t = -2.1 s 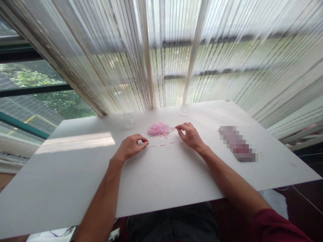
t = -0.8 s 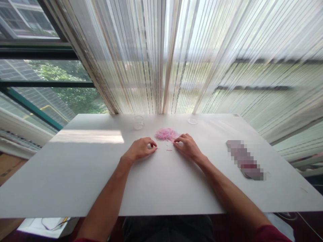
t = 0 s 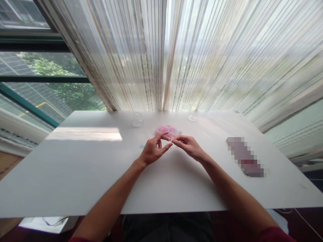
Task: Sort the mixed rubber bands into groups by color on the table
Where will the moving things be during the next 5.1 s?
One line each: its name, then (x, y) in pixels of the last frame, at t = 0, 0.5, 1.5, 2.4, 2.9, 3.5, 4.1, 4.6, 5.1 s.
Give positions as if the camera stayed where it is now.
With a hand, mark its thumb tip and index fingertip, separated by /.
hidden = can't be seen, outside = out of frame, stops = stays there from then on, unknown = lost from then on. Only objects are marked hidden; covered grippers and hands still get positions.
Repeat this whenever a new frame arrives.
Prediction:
light pink rubber band: (171, 141) (169, 143) (155, 147) hidden hidden hidden hidden hidden hidden
left hand: (171, 145)/(170, 135) (166, 144)/(166, 144) (153, 147)/(152, 147) (162, 149)/(162, 150) (166, 149)/(166, 148) stops
right hand: (173, 142)/(172, 144) (171, 142)/(171, 145) (172, 146)/(169, 146) (173, 145)/(171, 146) (174, 146)/(172, 146) (172, 148)/(170, 149) (180, 140)/(177, 141) (180, 141)/(174, 140) (174, 140)/(173, 141)

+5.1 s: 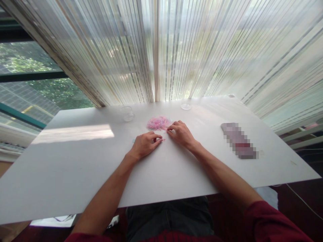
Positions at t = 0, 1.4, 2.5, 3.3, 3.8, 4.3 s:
pink rubber band: (167, 130) (166, 132) (164, 140) stops
left hand: (162, 140)/(162, 139) (148, 134)/(148, 134) (149, 141)/(150, 142) (161, 142)/(163, 139) (157, 140)/(160, 137) (157, 138)/(159, 138)
right hand: (168, 131)/(167, 132) (168, 133)/(167, 135) (167, 141)/(166, 143) (166, 141)/(164, 139) (168, 135)/(167, 136) (171, 130)/(169, 130)

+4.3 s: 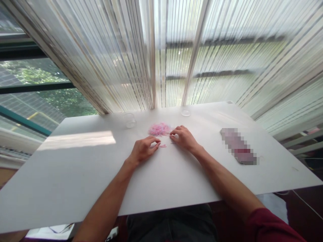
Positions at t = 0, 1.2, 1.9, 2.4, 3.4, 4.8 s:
light pink rubber band: (169, 135) (162, 142) (152, 146) (151, 147) hidden hidden
pale yellow rubber band: hidden hidden hidden hidden (182, 131) (181, 144)
left hand: (158, 144)/(160, 143) (159, 144)/(160, 145) (150, 147)/(151, 147) (148, 150)/(148, 148) (152, 147)/(152, 148) (161, 139)/(161, 139)
right hand: (172, 136)/(170, 136) (165, 143)/(165, 144) (170, 137)/(169, 140) (171, 137)/(170, 140) (185, 132)/(182, 133) (184, 145)/(181, 142)

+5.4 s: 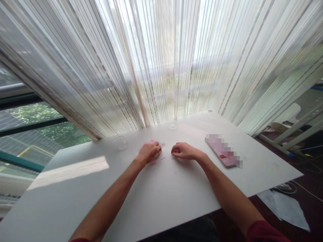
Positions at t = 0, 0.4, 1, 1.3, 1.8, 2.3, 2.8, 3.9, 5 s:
left hand: (159, 151)/(159, 152) (165, 150)/(165, 151) (170, 151)/(172, 154) (156, 150)/(157, 153) (146, 155)/(148, 156) (152, 153)/(153, 152) (158, 147)/(158, 148) (159, 162)/(159, 160) (160, 166)/(163, 166)
right hand: (174, 155)/(172, 155) (175, 149)/(174, 150) (178, 148)/(176, 149) (174, 159)/(171, 155) (175, 157)/(174, 157) (175, 148)/(174, 150) (174, 148)/(173, 149) (166, 153)/(165, 154) (175, 158)/(174, 157)

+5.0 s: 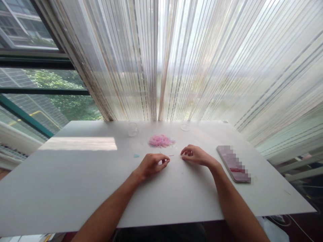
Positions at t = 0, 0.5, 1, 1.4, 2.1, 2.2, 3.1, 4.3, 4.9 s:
pale yellow rubber band: hidden hidden hidden hidden (162, 141) (162, 141) (171, 149) (171, 153) (181, 151)
left hand: (167, 161)/(170, 162) (161, 154)/(163, 154) (158, 150)/(160, 148) (161, 149)/(160, 148) (161, 142)/(160, 142) (160, 141)/(160, 141) (170, 151)/(170, 150) (170, 153)/(169, 154) (169, 152)/(168, 154)
right hand: (183, 158)/(182, 157) (183, 157)/(183, 157) (180, 145)/(175, 144) (179, 143)/(175, 142) (182, 143)/(178, 142) (180, 145)/(176, 143) (173, 151)/(171, 152) (173, 154)/(172, 154) (182, 150)/(182, 152)

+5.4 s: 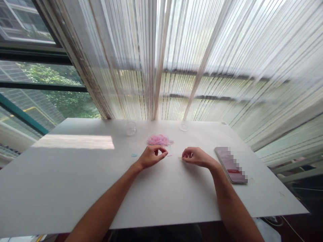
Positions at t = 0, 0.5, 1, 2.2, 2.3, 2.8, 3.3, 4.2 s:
pink rubber band: hidden hidden hidden hidden hidden hidden (161, 146) (168, 151)
left hand: (168, 153)/(167, 155) (167, 152)/(166, 154) (166, 152)/(166, 153) (160, 147)/(160, 149) (160, 147)/(160, 149) (160, 147)/(160, 149) (159, 146)/(159, 148) (168, 153)/(170, 149)
right hand: (185, 159)/(184, 160) (183, 159)/(182, 158) (181, 153)/(179, 151) (176, 140)/(175, 141) (177, 141)/(177, 142) (176, 140)/(175, 139) (171, 142)/(171, 143) (169, 151)/(170, 153)

